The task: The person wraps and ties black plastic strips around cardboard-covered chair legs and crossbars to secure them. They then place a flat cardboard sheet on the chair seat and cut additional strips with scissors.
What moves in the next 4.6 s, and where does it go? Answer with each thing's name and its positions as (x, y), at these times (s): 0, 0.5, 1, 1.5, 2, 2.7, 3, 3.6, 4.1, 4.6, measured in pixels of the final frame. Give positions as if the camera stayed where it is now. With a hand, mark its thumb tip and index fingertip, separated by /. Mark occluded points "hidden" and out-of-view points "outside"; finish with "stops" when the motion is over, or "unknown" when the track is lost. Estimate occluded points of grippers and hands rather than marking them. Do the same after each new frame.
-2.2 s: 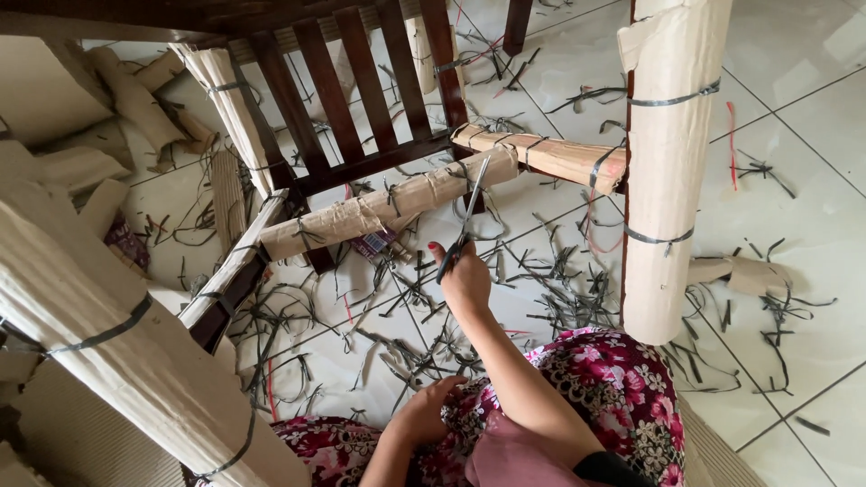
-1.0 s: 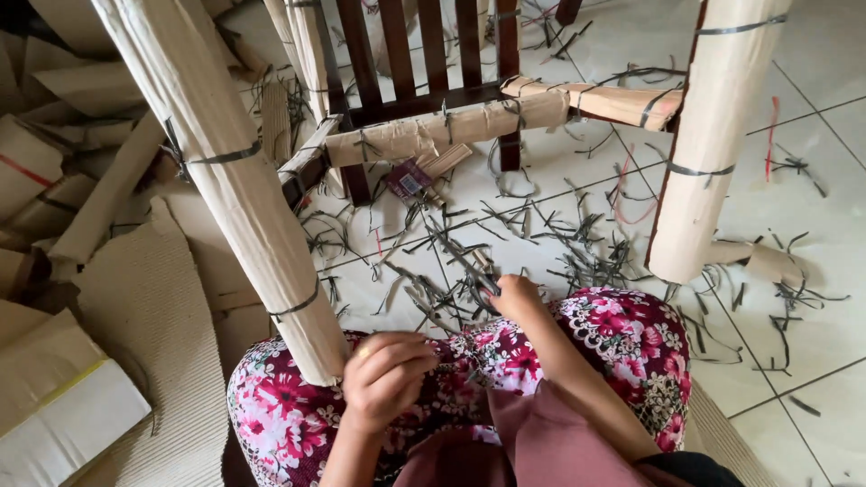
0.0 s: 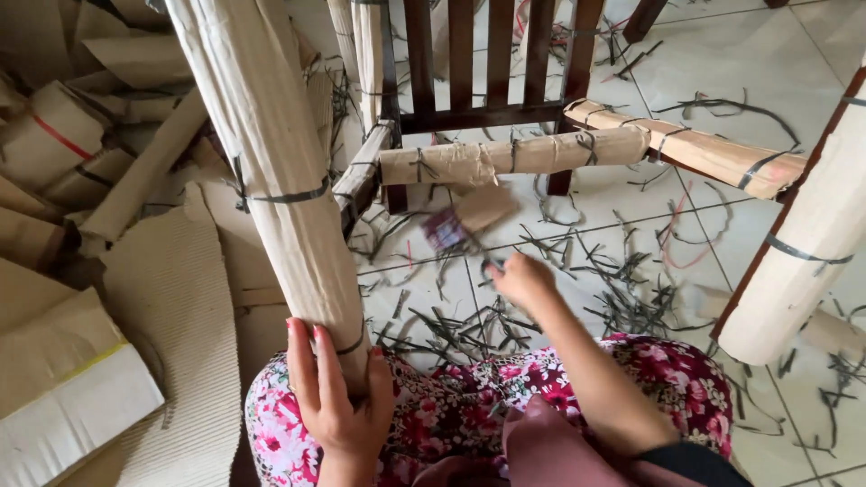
black and red scissors: (483, 254) (469, 296) (451, 376) (515, 320) (504, 295) (510, 349) (523, 326) (553, 315) (591, 306) (632, 295)
purple printed cardboard scrap: (467, 219) (359, 320) stops
right hand: (491, 271)/(506, 289) (472, 309)/(477, 312) (477, 390)/(473, 376) (518, 342)/(524, 344) (511, 320)/(515, 321) (530, 351)/(522, 346) (543, 339)/(538, 337) (574, 336)/(577, 333) (564, 362)/(559, 349) (591, 330)/(592, 312)

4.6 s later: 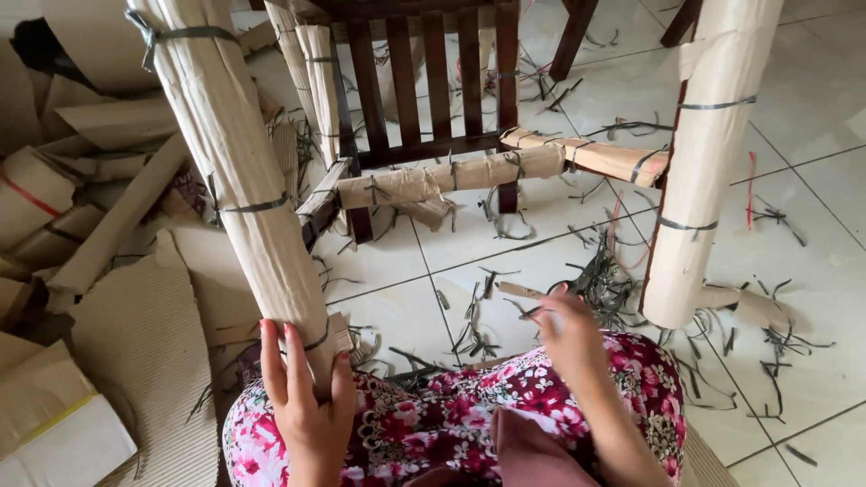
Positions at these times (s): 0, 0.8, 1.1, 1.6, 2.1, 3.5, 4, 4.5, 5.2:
cardboard-wrapped wooden chair: (444, 160) (497, 105) (525, 126) (434, 156) (411, 84) (440, 109) (440, 84) (451, 83) (443, 102)
left hand: (339, 359)/(288, 331) (307, 319)/(233, 292) (292, 345)/(222, 323) (248, 305)/(192, 284) (261, 290)/(217, 277) (327, 290)/(281, 283) (344, 283)/(303, 276) (347, 276)/(310, 268) (381, 319)/(335, 280)
right hand: (542, 318)/(540, 302) (657, 223)/(698, 227) (649, 271)/(690, 283) (594, 326)/(633, 341) (570, 304)/(610, 306) (538, 258)/(568, 257) (546, 232)/(578, 232) (542, 226)/(574, 222) (608, 305)/(608, 307)

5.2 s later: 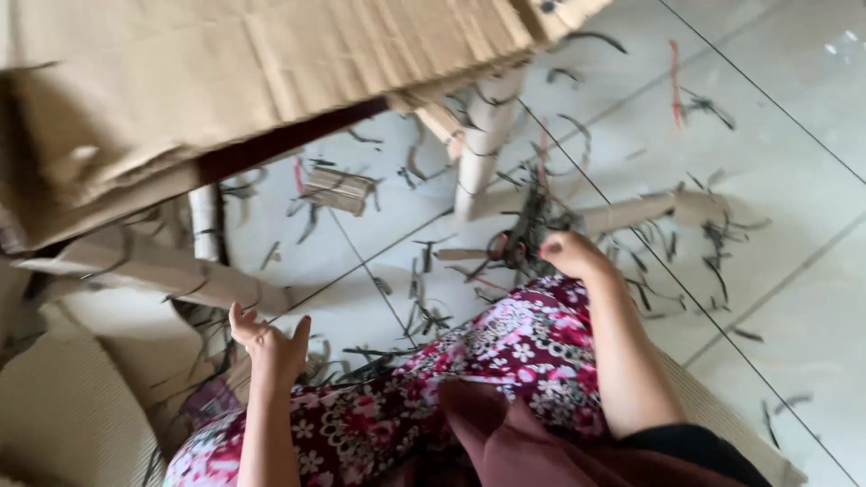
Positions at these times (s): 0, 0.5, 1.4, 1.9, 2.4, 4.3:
black and red scissors: (517, 238) (532, 212) (520, 238) (584, 299) (503, 264) (247, 47)
left hand: (314, 332)/(249, 309) (437, 373)/(449, 349) (428, 370)/(438, 351) (405, 349)/(405, 332) (355, 358)/(353, 349) unknown
right hand: (540, 254)/(543, 254) (487, 245)/(510, 217) (509, 265)/(505, 251) (569, 345)/(505, 303) (485, 373)/(430, 270) (356, 65)/outside

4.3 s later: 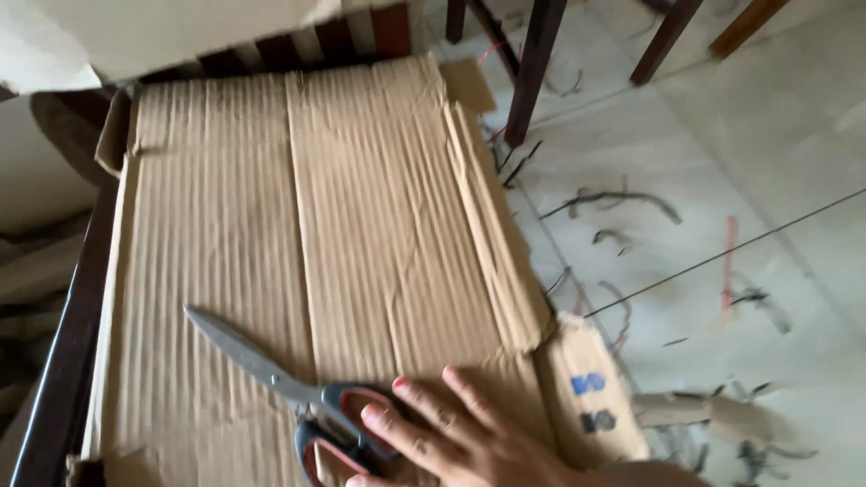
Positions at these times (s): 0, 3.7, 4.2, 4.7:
right hand: outside/(349, 475) outside outside outside

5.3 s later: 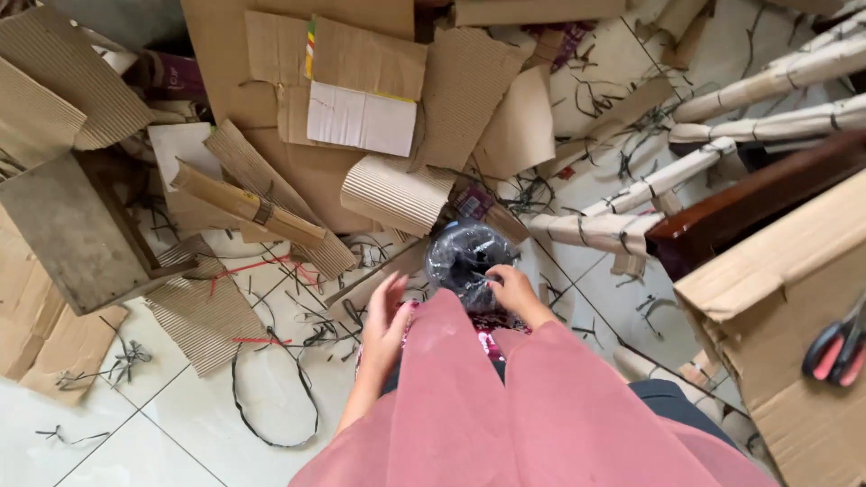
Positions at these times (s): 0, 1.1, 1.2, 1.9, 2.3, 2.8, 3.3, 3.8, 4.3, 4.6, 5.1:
black and red scissors: (842, 338) (842, 338) (842, 338) (842, 338) (842, 338) (842, 338) (854, 370) (704, 467) outside outside outside
black plastic strip: hidden (506, 272) (517, 274) (608, 413) (671, 474) (641, 449) (660, 442) (661, 458) outside outside outside
left hand: (408, 306)/(397, 276) (503, 345)/(509, 335) (503, 312)/(508, 302) (563, 362)/(572, 351) (656, 460)/(659, 465) (647, 446)/(650, 430) (665, 445)/(663, 431) (657, 455)/(649, 443) (673, 474)/(667, 458) outside/(671, 477) outside/(662, 481)
right hand: (490, 282)/(486, 274) (515, 277)/(513, 273) (526, 286)/(524, 280) (661, 434)/(683, 417) outside/(677, 483) outside (828, 409)/(826, 410) outside outside outside outside

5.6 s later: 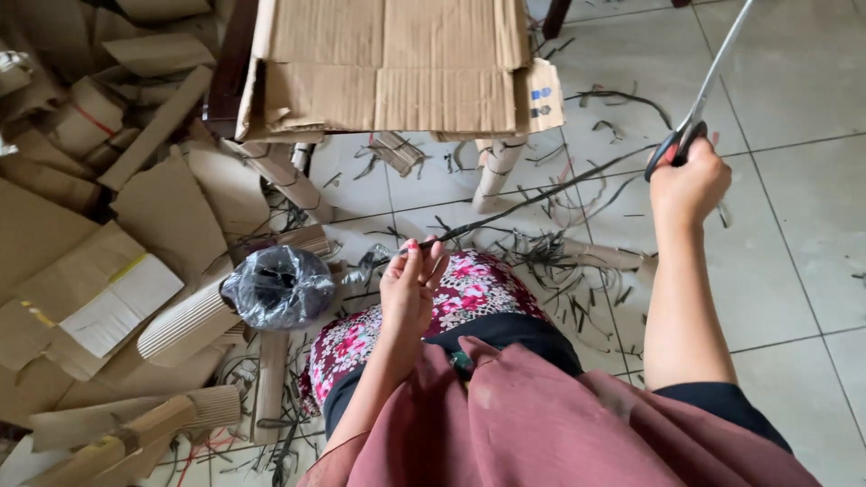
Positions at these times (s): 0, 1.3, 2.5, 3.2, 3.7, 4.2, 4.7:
black and red scissors: (687, 129) (595, 223) (544, 258) (533, 258) (530, 257) (537, 253) (537, 245)
black plastic strip: (534, 198) (499, 203) (503, 195) (512, 207) (510, 211) (508, 213) (493, 214)
left hand: (415, 249)/(420, 246) (478, 210)/(490, 210) (450, 199)/(482, 192) (483, 199)/(517, 183) (501, 201)/(495, 176) (504, 199)/(501, 172) (500, 201)/(495, 169)
right hand: (678, 151)/(673, 163) (607, 243)/(608, 250) (546, 283)/(552, 313) (514, 304)/(507, 295) (511, 291)/(520, 318) (526, 282)/(532, 307) (559, 273)/(523, 304)

